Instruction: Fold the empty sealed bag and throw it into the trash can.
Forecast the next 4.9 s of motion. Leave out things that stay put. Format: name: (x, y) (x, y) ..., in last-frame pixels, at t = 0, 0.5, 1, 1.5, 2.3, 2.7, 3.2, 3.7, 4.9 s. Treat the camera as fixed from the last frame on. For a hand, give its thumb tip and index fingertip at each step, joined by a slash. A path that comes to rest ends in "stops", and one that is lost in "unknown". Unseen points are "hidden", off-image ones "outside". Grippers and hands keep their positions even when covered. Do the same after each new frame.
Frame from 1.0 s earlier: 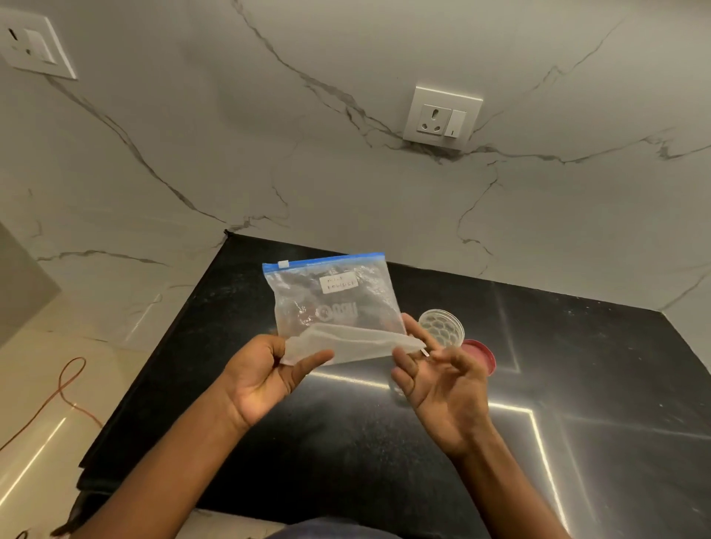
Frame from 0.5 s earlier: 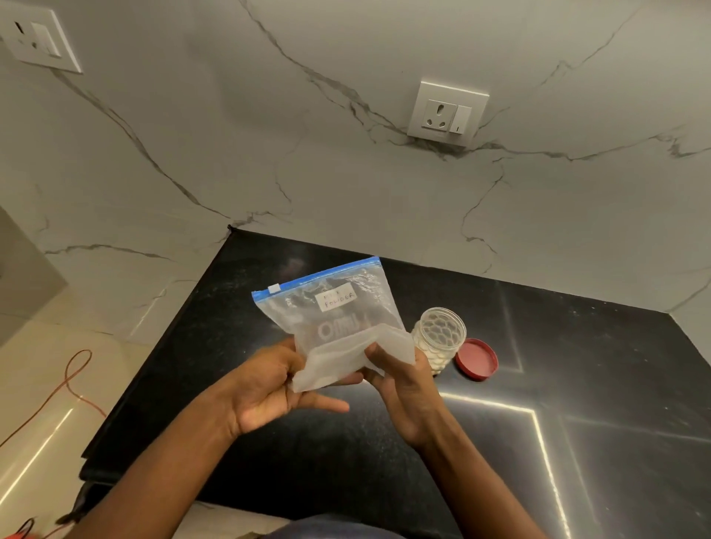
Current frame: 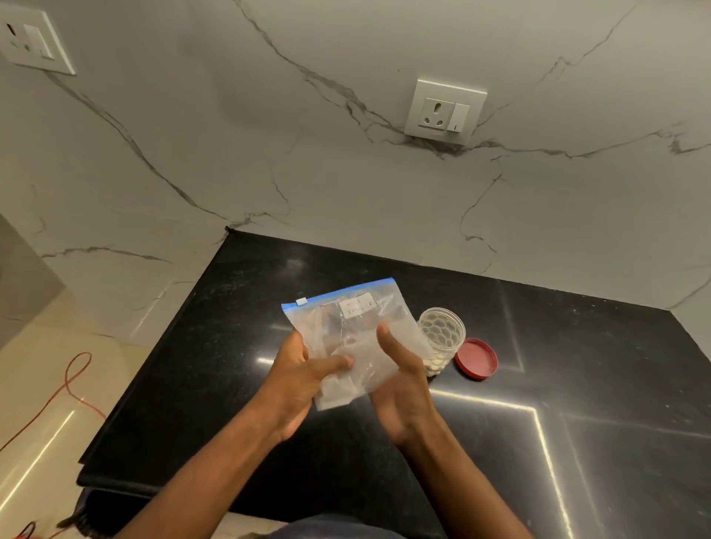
clear zip bag with blue seal: (353, 342) (333, 348) (328, 348) (353, 362) (326, 369) (241, 393) outside (66, 502) hidden
left hand: (353, 361)/(340, 321) (348, 336)/(345, 325) (335, 346)/(349, 326) (362, 363)/(347, 337) (312, 367)/(313, 347) (195, 389)/(178, 371) outside outside/(0, 516) outside
right hand: (369, 329)/(362, 315) (337, 366)/(358, 306) (336, 386)/(339, 326) (346, 358)/(341, 341) (360, 369)/(353, 331) (253, 395)/(250, 391) outside (76, 500)/(90, 487) outside

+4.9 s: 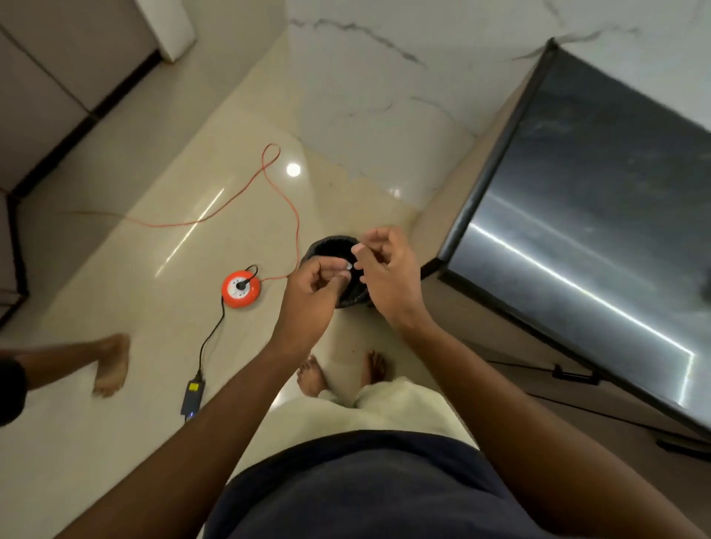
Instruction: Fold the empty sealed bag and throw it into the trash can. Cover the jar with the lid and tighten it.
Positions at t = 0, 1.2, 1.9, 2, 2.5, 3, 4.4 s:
left hand: (341, 276)/(348, 267) outside outside outside outside outside outside
right hand: (362, 244)/(365, 236) outside outside outside outside outside outside

